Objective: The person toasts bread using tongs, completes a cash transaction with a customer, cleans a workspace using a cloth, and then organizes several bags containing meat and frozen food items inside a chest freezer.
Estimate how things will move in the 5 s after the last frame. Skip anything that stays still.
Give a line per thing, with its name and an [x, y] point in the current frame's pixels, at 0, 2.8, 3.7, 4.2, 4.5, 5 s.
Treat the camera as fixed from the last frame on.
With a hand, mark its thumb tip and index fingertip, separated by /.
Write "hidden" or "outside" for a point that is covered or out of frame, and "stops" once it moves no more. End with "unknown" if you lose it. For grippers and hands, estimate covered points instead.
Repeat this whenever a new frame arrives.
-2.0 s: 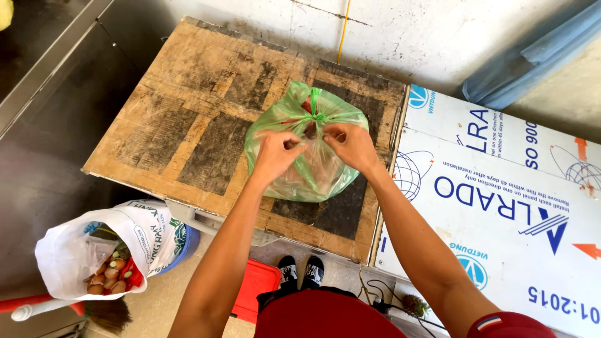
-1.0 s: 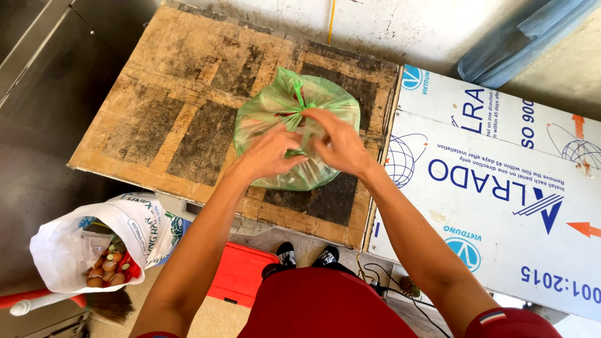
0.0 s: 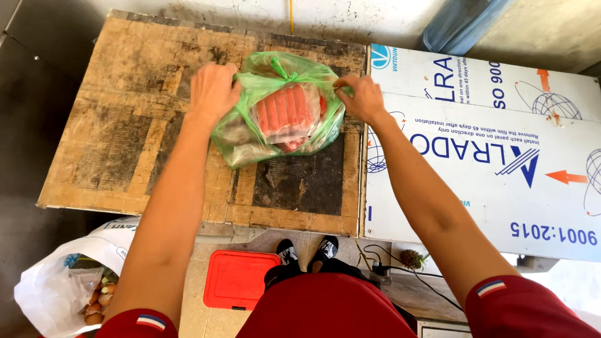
chest freezer lid: [484, 155] [400, 52] hidden hidden hidden hidden
blue bag of white food: hidden [404, 162] [358, 192] [362, 189] [380, 176] [389, 175]
left hand: [236, 87]/[229, 83] [397, 114]/[399, 98] [396, 121]/[394, 97] [393, 124]/[391, 101] [392, 124]/[389, 103] [391, 124]/[389, 106]
right hand: [338, 97]/[338, 89] [460, 79]/[469, 69] [337, 194]/[330, 180] [344, 193]/[340, 187] [389, 179]/[392, 183] [422, 180]/[423, 186]

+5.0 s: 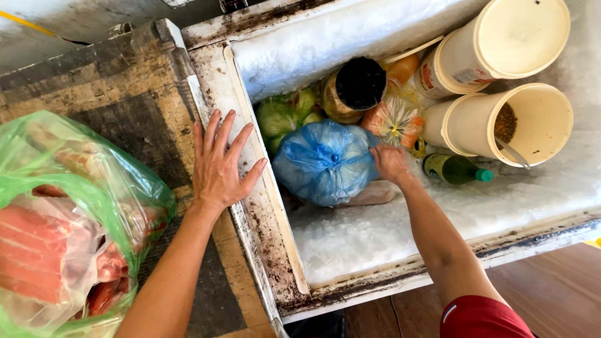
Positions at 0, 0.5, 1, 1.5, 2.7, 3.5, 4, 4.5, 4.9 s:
translucent green plastic bag: [75, 225] [75, 225] [75, 225] [75, 225] [75, 225] [77, 214] [47, 232] [52, 236] [52, 236]
blue bag of white food: [326, 163] [324, 158] [322, 163] [342, 187] outside outside stops
clear pack of red sausages: [38, 253] [38, 253] [38, 253] [38, 253] hidden [64, 217] [57, 270] [334, 159] [315, 190]
left hand: [262, 160]/[249, 125] [334, 173]/[334, 150] [319, 171]/[325, 159] [82, 231]/[87, 207] outside [32, 320]/[47, 310] outside [238, 222]/[238, 205] [265, 193]/[265, 172]
right hand: [373, 149]/[378, 153] [372, 142]/[375, 146] [325, 174]/[325, 154] [341, 179]/[346, 169] outside [46, 234]/[50, 175] [27, 312]/[77, 191] [339, 165]/[368, 134] [316, 191]/[332, 164]

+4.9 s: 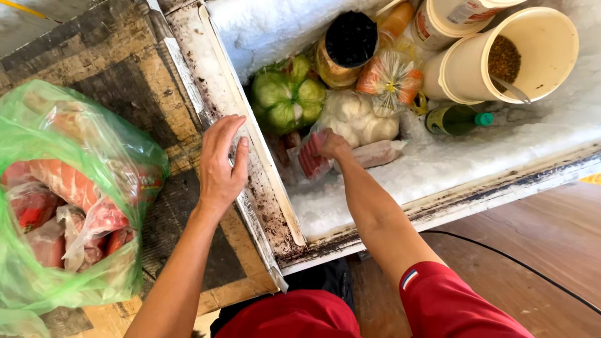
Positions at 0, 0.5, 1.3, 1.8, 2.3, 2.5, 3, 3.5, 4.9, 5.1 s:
translucent green plastic bag: [75, 197] [75, 197] [85, 178] [78, 183] [91, 179] stops
yellow-green knotted bag of food: [287, 97] [287, 97] [287, 97] [287, 97] [287, 97] [284, 85] [279, 87] [286, 107] [359, 131] [362, 133]
left hand: [244, 139]/[242, 119] [157, 142]/[142, 132] [98, 249]/[93, 242] [59, 245]/[43, 222] [242, 112]/[228, 82] [247, 118]/[222, 82] [251, 120]/[229, 84] [253, 117]/[228, 77] [233, 110]/[218, 75] [232, 112]/[219, 78]
right hand: [314, 155]/[329, 127] [319, 127]/[322, 119] [87, 224]/[77, 213] [106, 187]/[107, 183] [311, 115]/[311, 123] [301, 109]/[303, 97] [280, 107]/[289, 106] [292, 136]/[303, 134] [345, 149]/[359, 151] [345, 152]/[358, 151]

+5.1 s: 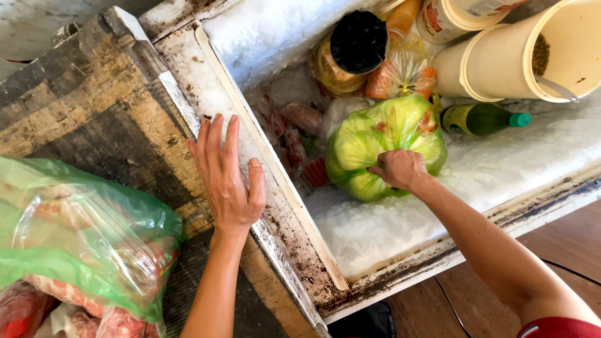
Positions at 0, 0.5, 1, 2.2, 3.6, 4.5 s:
yellow-green knotted bag of food: [387, 148] [386, 142] [386, 142] [386, 142] [393, 158] [295, 116]
small wrapped meat roll: [303, 117] [303, 117] [294, 103] [291, 72] [313, 119] hidden
left hand: [255, 159]/[233, 119] [220, 152]/[202, 134] [194, 144]/[175, 128] [240, 113]/[186, 83] [354, 160]/[349, 148] [262, 159]/[254, 135]
right hand: [369, 171]/[381, 167] [297, 131]/[302, 131] [306, 126]/[309, 105] [278, 101]/[306, 81] [390, 179]/[385, 166] [290, 112]/[289, 114]

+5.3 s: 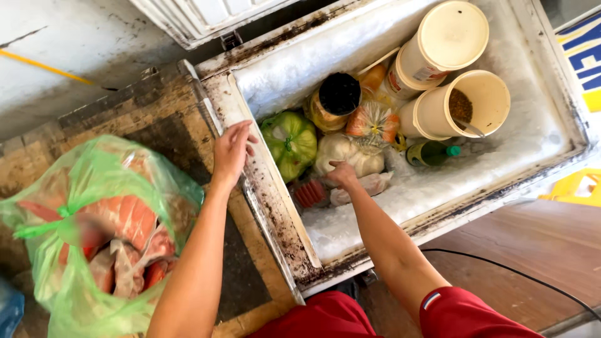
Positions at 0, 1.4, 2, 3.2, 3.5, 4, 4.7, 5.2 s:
translucent green plastic bag: [103, 235] [127, 226] [119, 229] [139, 233] [140, 236] [135, 236] [122, 249] [122, 249]
clear pack of red sausages: [124, 216] [131, 250] [329, 163] [302, 181] stops
labelled pack of red sausages: hidden hidden [158, 233] [160, 244] [126, 276] [317, 161] [258, 256] [258, 256]
labelled pack of red sausages: hidden hidden hidden hidden hidden [151, 233] [204, 238] [291, 162]
left hand: [249, 129]/[254, 122] [148, 266]/[123, 255] [155, 264]/[133, 271] [146, 297]/[138, 277] [158, 278]/[134, 272] [160, 277]/[156, 270] [174, 220]/[177, 216] [291, 141]/[292, 137]
right hand: [322, 174]/[328, 162] [127, 244]/[154, 205] [330, 166]/[350, 157] [213, 271]/[161, 266] [159, 263]/[158, 260] [357, 125]/[352, 136] [264, 213]/[247, 145] [294, 187]/[299, 158]

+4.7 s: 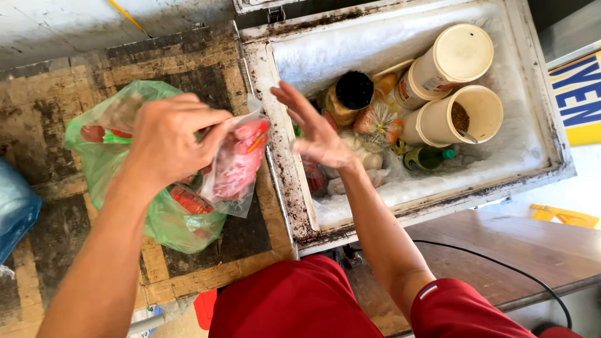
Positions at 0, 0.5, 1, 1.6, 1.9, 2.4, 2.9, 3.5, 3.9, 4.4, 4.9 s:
translucent green plastic bag: [150, 169] [150, 169] [150, 169] [160, 163] [160, 165] [160, 166] [152, 169] [181, 124] [181, 124] [181, 124] [143, 148]
labelled pack of red sausages: [237, 160] [313, 125] [322, 126] [314, 100] stops
labelled pack of red sausages: [219, 183] [219, 183] [219, 183] [224, 200] [226, 175] [204, 150] [316, 116] [343, 133] [344, 129] [345, 123] [345, 123]
labelled pack of red sausages: [191, 199] [191, 199] [191, 199] [191, 199] [191, 199] [197, 210] [203, 228] [243, 102] [356, 109] [392, 151] [365, 161]
left hand: [228, 123]/[230, 121] [327, 92]/[326, 91] [223, 155]/[230, 164] [210, 220]/[185, 187] [196, 226]/[187, 185] [196, 226]/[189, 178] [190, 238]/[190, 210] [192, 130]/[199, 102] [339, 120]/[334, 114] [278, 109]/[276, 97] [185, 174]/[180, 185]
right hand: [295, 143]/[289, 88] [316, 141]/[322, 120] [333, 125]/[326, 135] [214, 193]/[202, 186] [218, 200]/[197, 180] [214, 170]/[192, 136] [330, 120]/[329, 117] [341, 131]/[357, 124] [352, 122]/[353, 105] [382, 157]/[394, 157] [212, 132]/[202, 119]

